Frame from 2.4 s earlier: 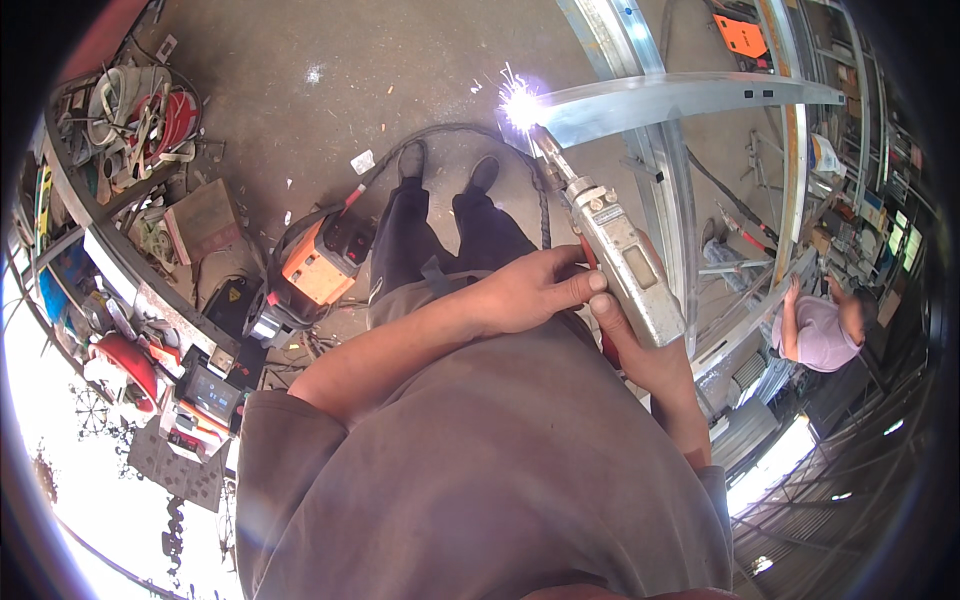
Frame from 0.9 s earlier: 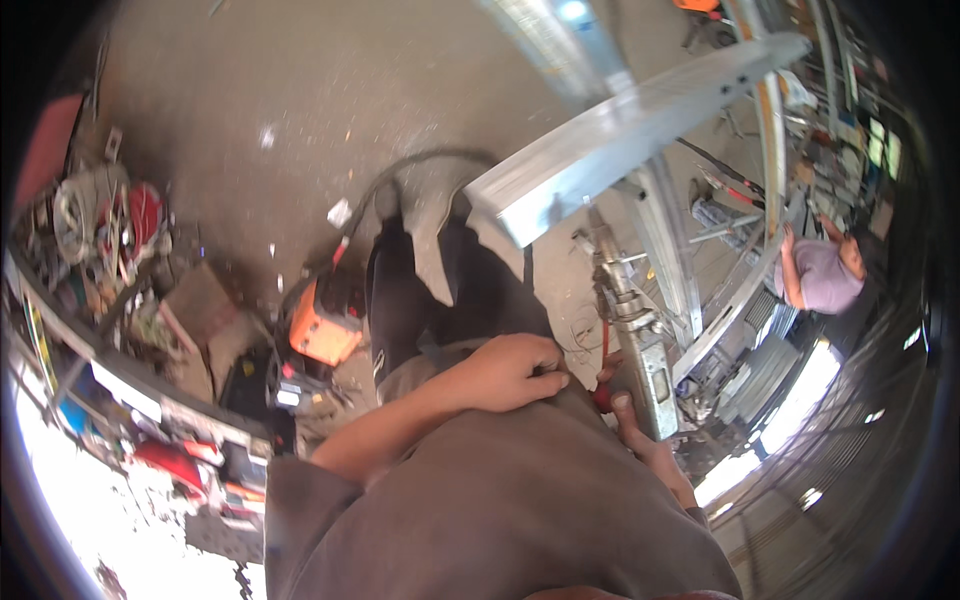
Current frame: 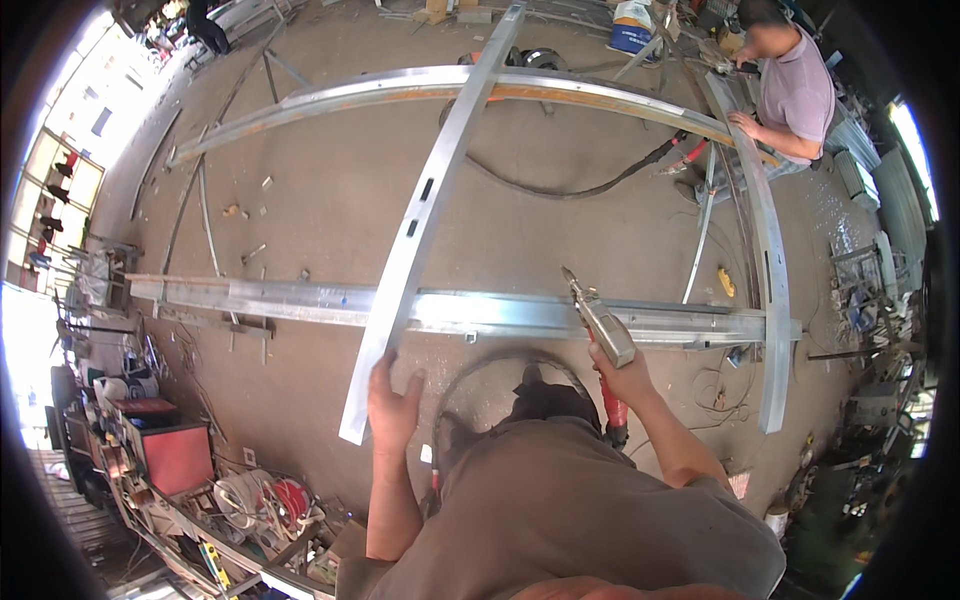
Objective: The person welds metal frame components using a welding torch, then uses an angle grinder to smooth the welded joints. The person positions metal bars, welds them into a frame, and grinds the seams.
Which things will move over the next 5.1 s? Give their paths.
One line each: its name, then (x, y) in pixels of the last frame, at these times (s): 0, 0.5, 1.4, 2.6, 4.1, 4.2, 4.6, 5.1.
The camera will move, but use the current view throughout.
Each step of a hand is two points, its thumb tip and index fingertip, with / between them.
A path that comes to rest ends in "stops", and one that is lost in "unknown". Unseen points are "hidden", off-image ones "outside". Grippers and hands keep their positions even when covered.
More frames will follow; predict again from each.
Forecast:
welding torch with red handle: (607, 336) (649, 281) (625, 282) (635, 295) stops
slotted galvanized metal bar: (427, 202) (434, 169) (437, 163) (441, 173) (532, 166) (542, 166) (630, 193) (752, 270)
left hand: (419, 374)/(392, 352) (394, 342)/(347, 325) (391, 336)/(361, 332) (400, 340)/(370, 335) (455, 301)/(443, 289) (482, 281)/(469, 273) (619, 274)/(593, 270) (747, 347)/(733, 343)
right hand: (591, 349)/(605, 324) (631, 262)/(634, 264) (604, 274)/(612, 266) (458, 172)/(473, 183) (487, 253)/(469, 266) (511, 236)/(493, 247) (631, 232)/(611, 246) (753, 309)/(739, 314)

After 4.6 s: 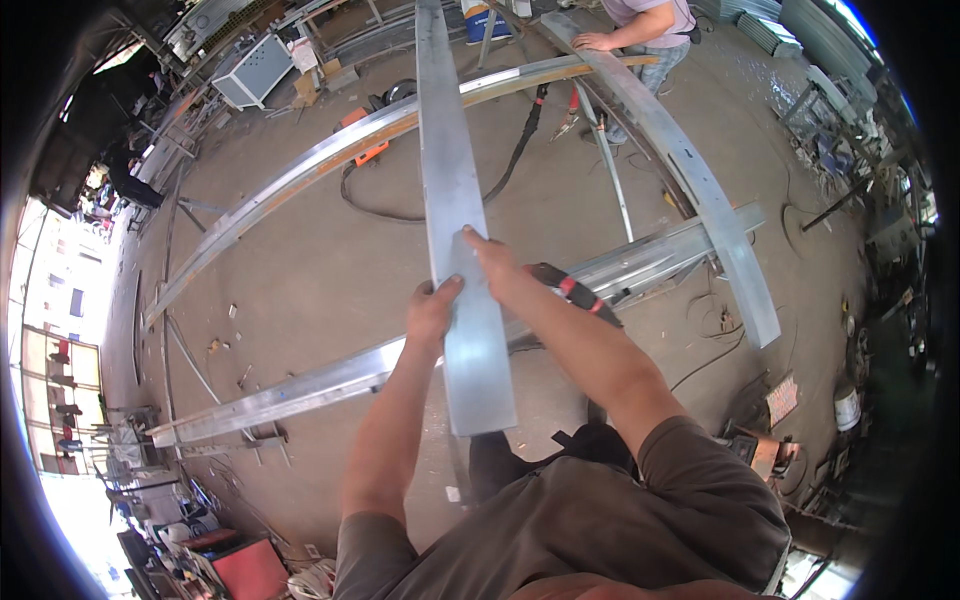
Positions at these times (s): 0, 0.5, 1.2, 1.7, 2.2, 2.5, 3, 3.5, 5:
welding torch with red handle: (542, 274) (542, 274) (542, 274) (542, 274) (542, 274) (542, 274) (538, 273) (544, 258) (274, 526)
slotted galvanized metal bar: (453, 192) (624, 186) (680, 248) (693, 291) (693, 272) (677, 220) (682, 186) stops
left hand: (458, 279)/(450, 284) (670, 274)/(657, 276) (708, 276)/(697, 279) (704, 298)/(697, 304) (707, 313)/(698, 310) (604, 394)/(590, 390) (523, 503)/(525, 502) (537, 479)/(535, 478) (508, 554)/(513, 548)
right hand: (466, 229)/(468, 249) (660, 228)/(657, 239) (694, 237)/(692, 251) (689, 243)/(694, 252) (700, 264)/(706, 254) (694, 296)/(698, 276) (582, 314)/(595, 281) (532, 259)/(545, 265) (284, 555)/(267, 537)

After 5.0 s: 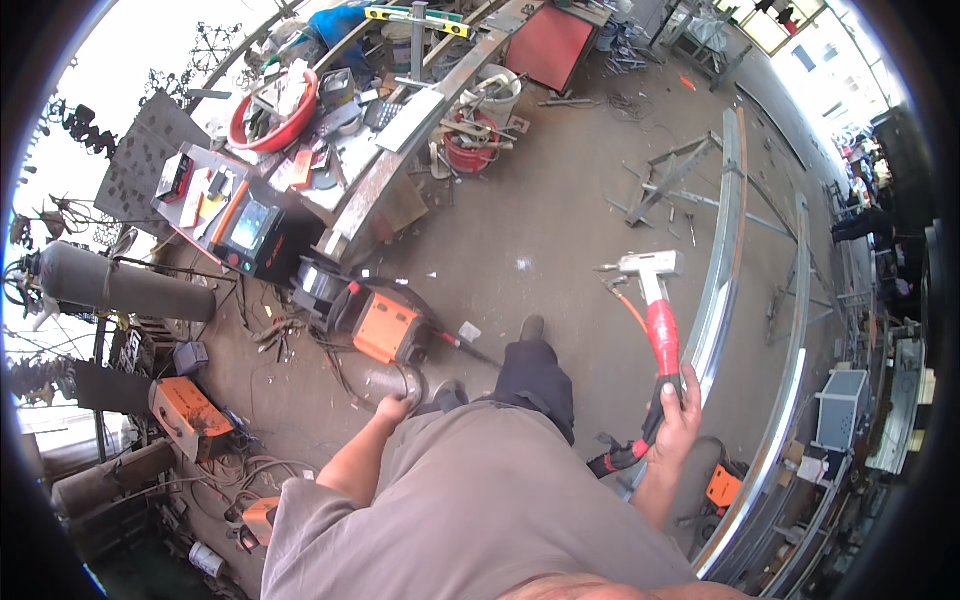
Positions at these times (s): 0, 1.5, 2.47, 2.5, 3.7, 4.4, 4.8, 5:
welding torch with red handle: (660, 307) (449, 3) (430, 63) (430, 63) hidden hidden hidden hidden
left hand: (410, 403)/(406, 400) (469, 234)/(470, 246) (547, 214)/(550, 215) (548, 213)/(551, 215) (462, 110)/(455, 113) (476, 220)/(466, 226) (482, 281)/(474, 288) (496, 297)/(489, 303)
right hand: (666, 384)/(684, 363) outside (425, 58)/(421, 61) (426, 58)/(422, 62) (567, 137)/(587, 150) (771, 122)/(783, 129) (757, 98)/(771, 104) (754, 85)/(761, 92)

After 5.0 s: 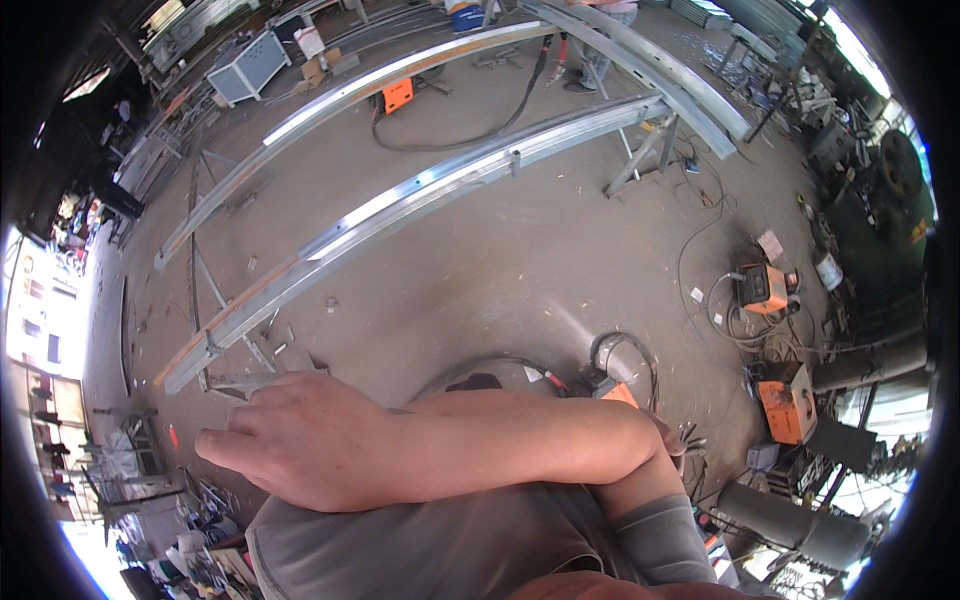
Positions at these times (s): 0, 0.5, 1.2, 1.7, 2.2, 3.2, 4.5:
left hand: (571, 396)/(573, 394) (530, 333)/(533, 334) (472, 171)/(485, 183) (418, 176)/(413, 182) (388, 203)/(384, 214) stops
right hand: (252, 463)/(244, 448) (241, 380)/(222, 360) (211, 218)/(211, 217) (341, 189)/(335, 192) (469, 164)/(475, 168) (476, 162)/(478, 163) (479, 160)/(482, 162)

